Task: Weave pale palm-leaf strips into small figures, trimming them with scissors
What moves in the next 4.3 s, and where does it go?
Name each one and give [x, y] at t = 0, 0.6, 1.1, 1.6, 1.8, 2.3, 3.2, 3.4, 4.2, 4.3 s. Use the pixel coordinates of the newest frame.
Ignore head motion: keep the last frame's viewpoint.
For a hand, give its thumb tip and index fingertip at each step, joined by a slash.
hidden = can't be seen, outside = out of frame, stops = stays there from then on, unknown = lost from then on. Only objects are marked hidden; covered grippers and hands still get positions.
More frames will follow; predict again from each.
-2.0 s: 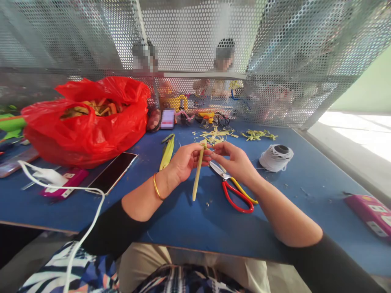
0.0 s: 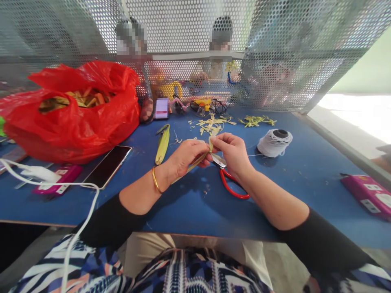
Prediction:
pale woven palm-leaf strip figure: [209, 150] [208, 151] [211, 155] [199, 140] [203, 137] [211, 137] [204, 135] [198, 135] [203, 136] [203, 139]
left hand: [210, 150]/[215, 153] [217, 150]/[214, 154] [216, 155]/[218, 161] [205, 136]/[205, 138] [203, 133]/[205, 137] [208, 143]/[214, 137] [208, 133]/[208, 139] [201, 129]/[201, 133] [204, 135]/[209, 132] [204, 136]/[209, 133]
right hand: [210, 139]/[215, 145] [211, 137]/[217, 147] [206, 142]/[208, 146] [205, 140]/[212, 153] [202, 142]/[211, 151] [212, 136]/[213, 141] [212, 138]/[211, 127] [211, 139]/[213, 142] [208, 147]/[218, 158] [208, 148]/[214, 158]

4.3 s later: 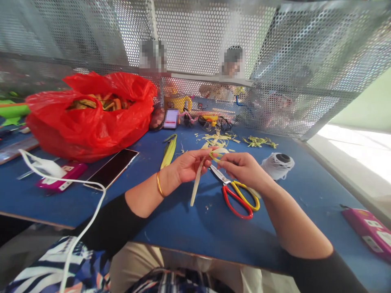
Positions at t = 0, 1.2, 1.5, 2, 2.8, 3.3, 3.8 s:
pale woven palm-leaf strip figure: [211, 154] [217, 157] [212, 155] [209, 154] [212, 161] [214, 164] [215, 161]
left hand: [212, 151]/[216, 148] [217, 155]/[224, 156] [214, 152]/[222, 154] [209, 148]/[217, 154] [223, 162]/[220, 170] [216, 155]/[224, 164] [215, 163]/[223, 160]
right hand: [216, 163]/[220, 173] [213, 156]/[214, 162] [214, 156]/[214, 161] [212, 163]/[218, 174] [217, 160]/[217, 169] [224, 154]/[222, 162] [227, 149]/[226, 156]

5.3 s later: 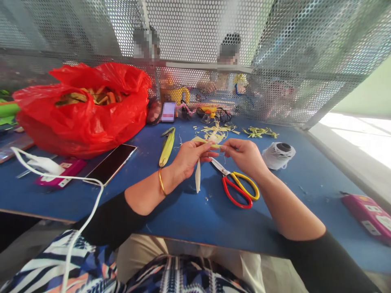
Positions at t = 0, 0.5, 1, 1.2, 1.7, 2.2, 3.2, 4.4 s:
pale woven palm-leaf strip figure: [208, 146] [216, 167] [208, 158] [202, 150] [205, 150] [210, 150] [210, 148] [214, 153]
left hand: [212, 143]/[215, 144] [224, 161]/[224, 170] [211, 153]/[215, 157] [203, 143]/[210, 143] [208, 143]/[215, 143] [212, 143]/[218, 147] [210, 143]/[211, 142] [223, 159]/[219, 158]
right hand: [221, 148]/[221, 155] [212, 149]/[217, 161] [214, 152]/[212, 154] [206, 163]/[202, 165] [202, 165]/[196, 168] [221, 145]/[220, 149] [213, 155]/[213, 158] [220, 146]/[224, 157]

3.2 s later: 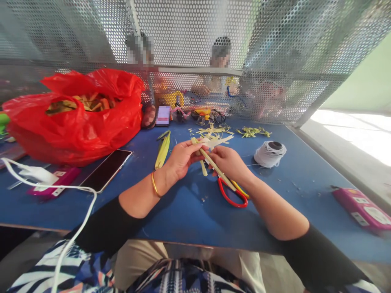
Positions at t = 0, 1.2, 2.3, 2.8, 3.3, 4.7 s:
pale woven palm-leaf strip figure: [204, 149] [209, 154] [200, 146] [204, 147] [206, 149] [218, 169]
left hand: [203, 145]/[204, 144] [217, 160]/[213, 159] [206, 146]/[202, 147] [206, 149]/[204, 151] [210, 152]/[207, 152] [219, 175]/[218, 178]
right hand: [207, 156]/[207, 159] [214, 147]/[218, 158] [213, 150]/[209, 147] [227, 134]/[220, 138] [213, 153]/[217, 163] [224, 137]/[227, 144]

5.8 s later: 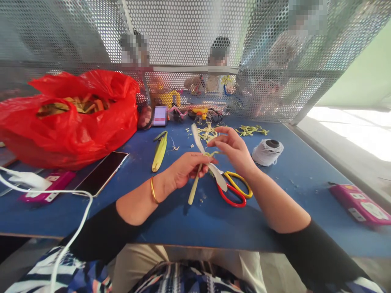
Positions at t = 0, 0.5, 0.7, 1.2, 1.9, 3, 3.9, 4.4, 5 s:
pale woven palm-leaf strip figure: [207, 159] [203, 155] [194, 150] [195, 148] [195, 149] [207, 155] [199, 151] [212, 166] [218, 165]
left hand: [213, 160]/[216, 165] [210, 155]/[210, 160] [202, 144]/[202, 148] [200, 144]/[204, 143] [206, 144]/[204, 148] [213, 158]/[214, 163] [209, 152]/[204, 155] [224, 175]/[221, 184] [222, 163]/[225, 174]
right hand: [215, 142]/[212, 136] [216, 143]/[210, 146] [199, 159]/[202, 164] [196, 165]/[203, 172] [207, 150]/[208, 157] [206, 146]/[213, 152] [207, 157]/[214, 164] [202, 157]/[207, 162] [213, 140]/[212, 151]

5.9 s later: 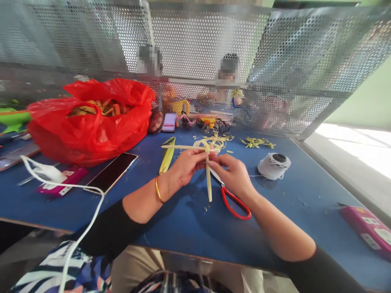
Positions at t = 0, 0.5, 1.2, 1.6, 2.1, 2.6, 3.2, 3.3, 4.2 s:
pale woven palm-leaf strip figure: [207, 153] [206, 154] [204, 154] [203, 155] [202, 155] [208, 158] [216, 172] [218, 175] [215, 167]
left hand: [215, 154]/[216, 153] [211, 154]/[213, 153] [206, 153]/[212, 154] [210, 155]/[209, 158] [208, 155]/[206, 155] [208, 152]/[213, 159] [222, 175]/[222, 178] [223, 179]/[224, 181] [216, 163]/[222, 170]
right hand: [210, 161]/[214, 169] [208, 164]/[209, 171] [219, 157]/[215, 162] [216, 159]/[217, 167] [215, 161]/[217, 171] [218, 150]/[217, 165] [217, 155]/[220, 159] [214, 158]/[215, 159] [223, 149]/[225, 165]

